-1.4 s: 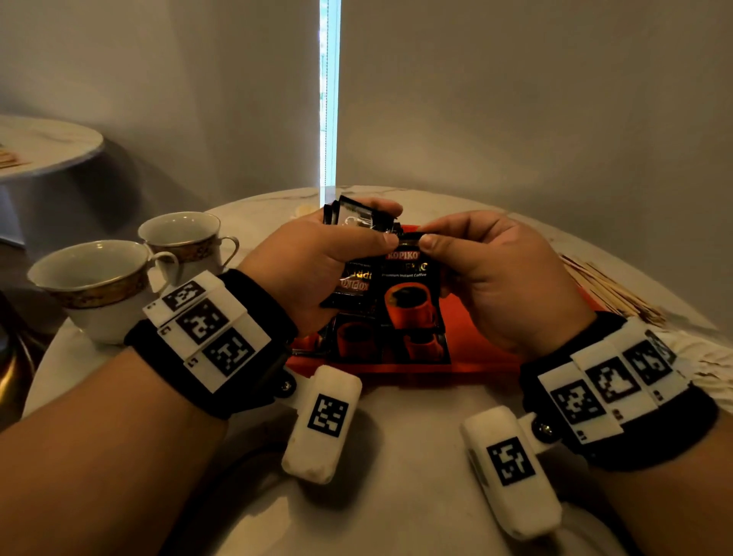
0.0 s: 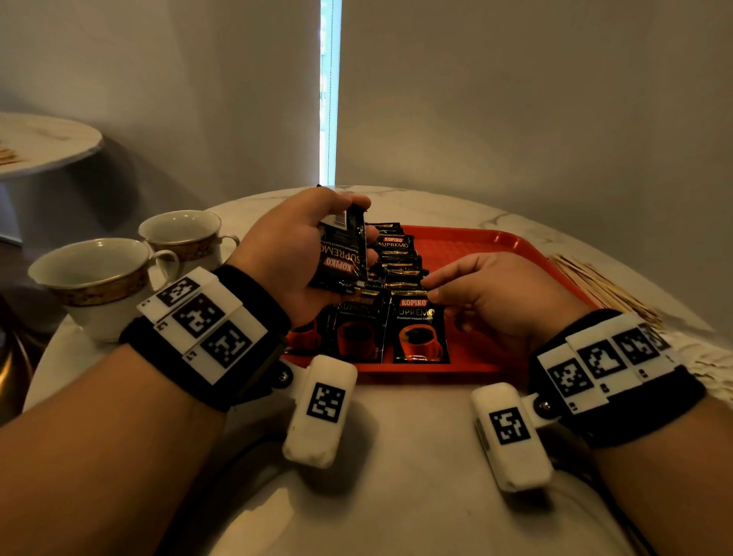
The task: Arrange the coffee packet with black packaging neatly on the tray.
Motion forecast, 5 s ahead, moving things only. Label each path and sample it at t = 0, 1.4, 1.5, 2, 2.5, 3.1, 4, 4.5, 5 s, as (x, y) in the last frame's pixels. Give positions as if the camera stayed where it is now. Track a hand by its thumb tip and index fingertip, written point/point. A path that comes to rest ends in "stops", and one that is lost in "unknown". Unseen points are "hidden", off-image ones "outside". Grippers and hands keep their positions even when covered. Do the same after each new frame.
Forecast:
black Kopiko coffee packet: hidden (379, 255) (380, 256) (386, 269) (399, 274) (355, 322) (354, 330) stops
black Kopiko coffee packet: hidden hidden hidden hidden hidden hidden (304, 246) (344, 248) (356, 255)
black Kopiko coffee packet: (341, 249) (345, 265) (344, 265) (351, 274) (298, 237) (301, 255) hidden hidden hidden
left hand: (351, 198)/(377, 202) (367, 230)/(391, 212) (370, 232)/(391, 214) (375, 238)/(392, 228) (316, 203)/(335, 196) (325, 222)/(346, 217) (308, 207)/(350, 215) (336, 231)/(367, 216) (351, 226)/(378, 230)
right hand: (435, 302)/(426, 292) (417, 299)/(399, 245) (419, 298)/(397, 250) (413, 283)/(399, 259) (424, 259)/(427, 241) (383, 292)/(377, 282) (396, 287)/(389, 277) (395, 284)/(385, 246) (391, 282)/(386, 263)

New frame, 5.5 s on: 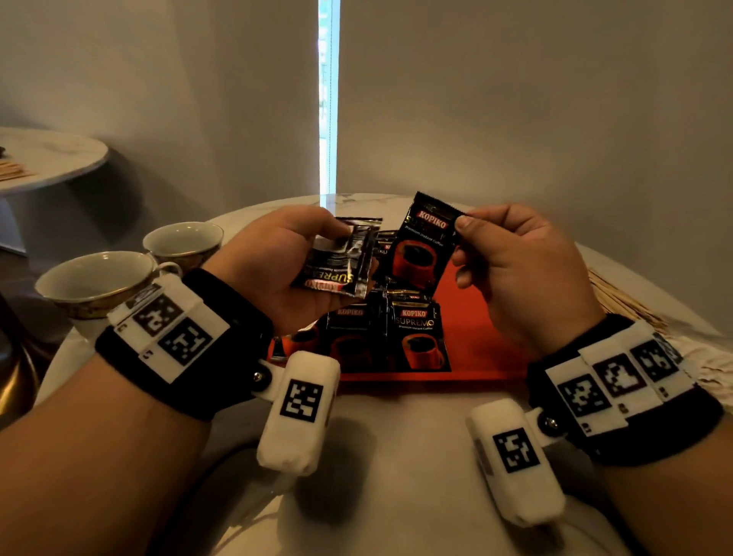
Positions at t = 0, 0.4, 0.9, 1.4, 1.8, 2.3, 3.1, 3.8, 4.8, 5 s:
black Kopiko coffee packet: (424, 243) (390, 251) (351, 260) (299, 292) (293, 321) (300, 326) (312, 348) stops
black Kopiko coffee packet: (342, 257) (393, 274) (399, 268) (425, 265) (422, 271) (420, 273) (406, 277) (411, 275) (370, 282) (289, 279)
left hand: (346, 231)/(368, 241) (388, 249)/(398, 247) (354, 230)/(363, 216) (284, 267)/(294, 254) (279, 298)/(289, 288) (277, 301)/(293, 288) (386, 273)/(387, 263) (377, 245)/(376, 254) (364, 249)/(364, 248) (281, 247)/(286, 242)
right hand: (458, 222)/(463, 222) (427, 236)/(427, 231) (416, 258)/(421, 233) (444, 256)/(447, 234) (440, 263)/(441, 244) (438, 265)/(437, 246) (424, 265)/(424, 249) (428, 245)/(429, 243) (429, 235)/(420, 241) (440, 240)/(428, 245)

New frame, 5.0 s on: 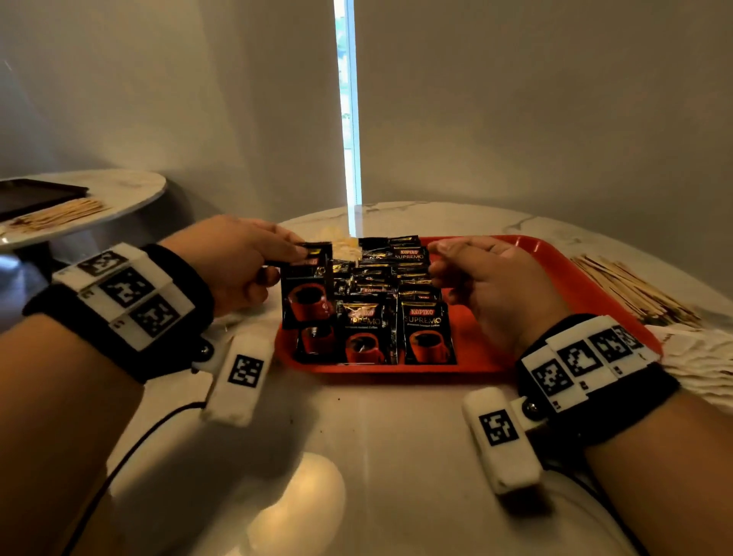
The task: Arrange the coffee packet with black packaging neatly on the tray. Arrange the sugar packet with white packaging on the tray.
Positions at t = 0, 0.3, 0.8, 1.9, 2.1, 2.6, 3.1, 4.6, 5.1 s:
black Kopiko coffee packet: (308, 285) (307, 321) (315, 321) hidden hidden hidden hidden hidden hidden
red plastic tray: (456, 308) (456, 308) (456, 308) (456, 308) (456, 308) (456, 308) (456, 308) (456, 308) (438, 298)
left hand: (300, 258)/(304, 254) (298, 298)/(304, 288) (307, 297)/(314, 285) (319, 149)/(322, 155) (306, 180)/(312, 186) (298, 184)/(308, 193) (299, 186)/(310, 194) (310, 188)/(319, 197) (318, 192)/(326, 201)
right hand: (442, 244)/(433, 249) (449, 254)/(436, 259) (452, 260)/(440, 266) (454, 233)/(427, 259) (448, 239)/(413, 262) (463, 212)/(443, 253) (428, 190)/(425, 249) (436, 181)/(436, 241) (500, 381)/(476, 374)

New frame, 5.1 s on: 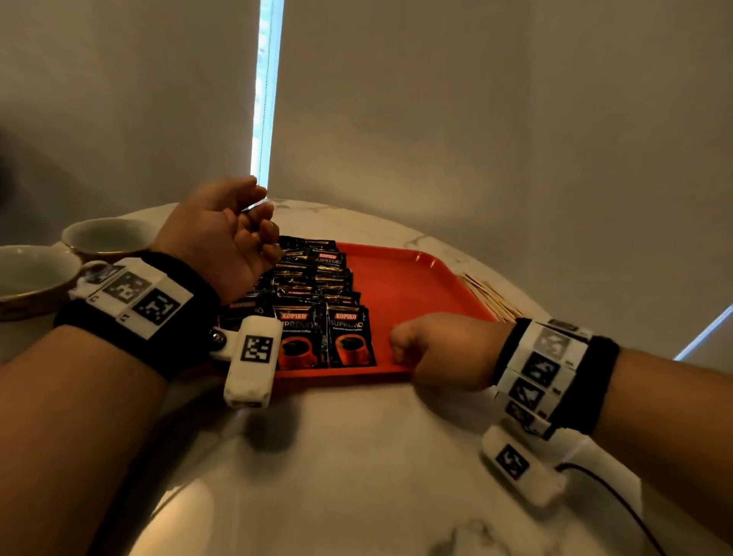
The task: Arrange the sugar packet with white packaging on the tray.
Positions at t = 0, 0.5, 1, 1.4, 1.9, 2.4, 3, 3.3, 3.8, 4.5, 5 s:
bunch of white sugar packets: hidden hidden (550, 371) (544, 380) (546, 384) (544, 389) (552, 362) (440, 234) (321, 249) (332, 252) (330, 254)
left hand: (257, 183)/(266, 195) (282, 199)/(292, 211) (290, 203)/(297, 215) (288, 205)/(294, 216) (290, 202)/(294, 215) (286, 204)/(296, 216) (254, 160)/(277, 179) (342, 198)/(373, 238) (326, 211)/(363, 226) (349, 240)/(369, 244) (343, 237)/(368, 240)
right hand: (417, 378)/(398, 373) (438, 357)/(422, 352) (560, 389)/(516, 326) (553, 412)/(512, 350) (538, 404)/(521, 365) (539, 423)/(523, 375) (552, 381)/(546, 368) (437, 265)/(438, 255) (329, 271)/(318, 218) (315, 270)/(354, 249) (314, 299)/(343, 229)

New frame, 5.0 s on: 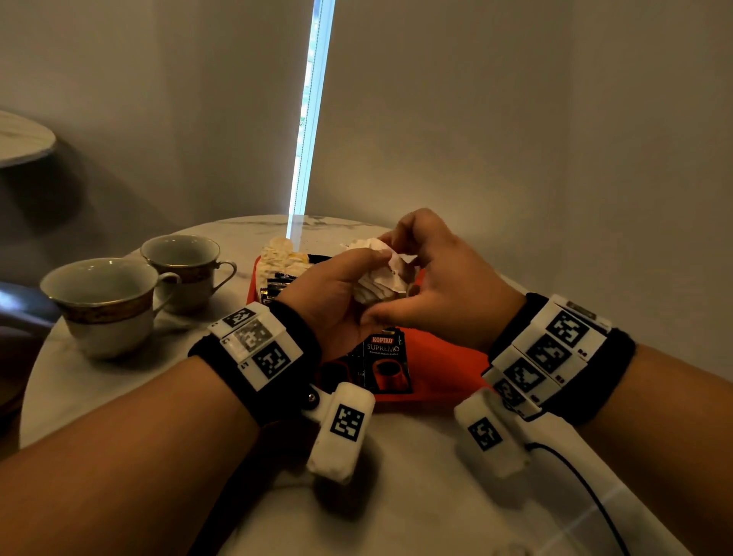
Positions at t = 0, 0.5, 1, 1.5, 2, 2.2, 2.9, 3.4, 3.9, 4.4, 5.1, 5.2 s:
red plastic tray: (412, 336) (412, 336) (412, 336) (406, 349) (407, 357) stops
bunch of white sugar packets: (380, 273) (392, 280) (355, 254) (374, 239) (403, 211) (383, 226) (359, 237) (355, 235) (343, 226) (343, 229) (351, 233) (352, 234)
white sugar packet: hidden hidden hidden hidden (494, 178) (468, 196) (441, 228) (433, 227) (424, 272) (410, 293) stops
left hand: (391, 257)/(412, 259) (402, 260)/(430, 270) (351, 249)/(366, 232) (377, 228)/(383, 215) (406, 199)/(407, 189) (404, 215)/(392, 199) (401, 215)/(384, 214) (372, 216)/(369, 210) (359, 198)/(356, 202) (358, 201)/(360, 209) (361, 205)/(367, 212) (362, 206)/(368, 212)
right hand: (363, 314)/(391, 249) (386, 304)/(400, 261) (443, 396)/(430, 376) (459, 439)/(442, 435) (459, 234)/(453, 247) (410, 226)/(405, 227) (403, 242)/(403, 232) (409, 233)/(412, 230) (420, 281)/(411, 272) (410, 288)/(401, 290) stops

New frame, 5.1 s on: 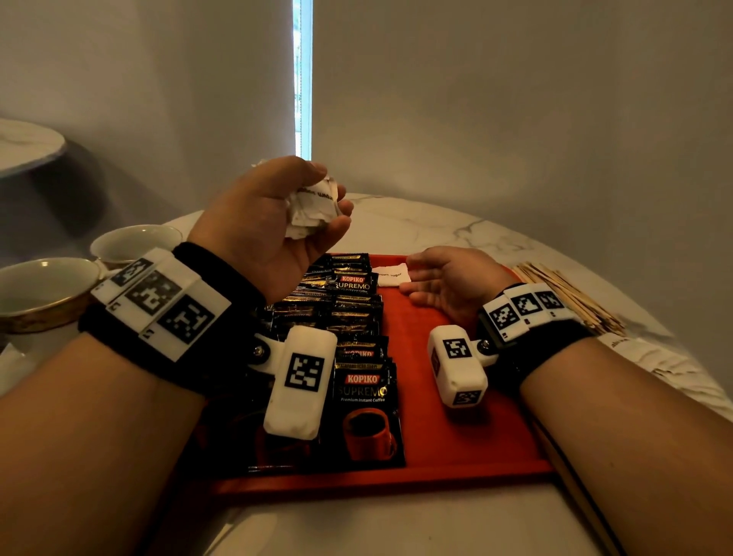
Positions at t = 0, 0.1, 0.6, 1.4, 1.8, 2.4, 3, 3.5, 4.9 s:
bunch of white sugar packets: (312, 205) (313, 206) (321, 205) (336, 213) (340, 226) (339, 239) (335, 237) (330, 227) (327, 227)
white sugar packet: hidden hidden hidden (369, 187) (409, 200) (390, 214) (392, 207) (457, 202) (430, 276)
left hand: (321, 168)/(328, 176) (322, 168)/(329, 176) (328, 187)/(339, 172) (356, 188)/(359, 188) (355, 203)/(361, 192) (368, 199)/(363, 207) (361, 187)/(359, 199) (341, 176)/(350, 195) (346, 183)/(348, 192)
right hand: (410, 260)/(405, 267) (411, 260)/(403, 266) (410, 259)/(408, 264) (403, 186)/(397, 200) (419, 202)/(403, 200) (409, 193)/(394, 203) (395, 215)/(391, 213) (466, 210)/(454, 204) (445, 271)/(441, 272)

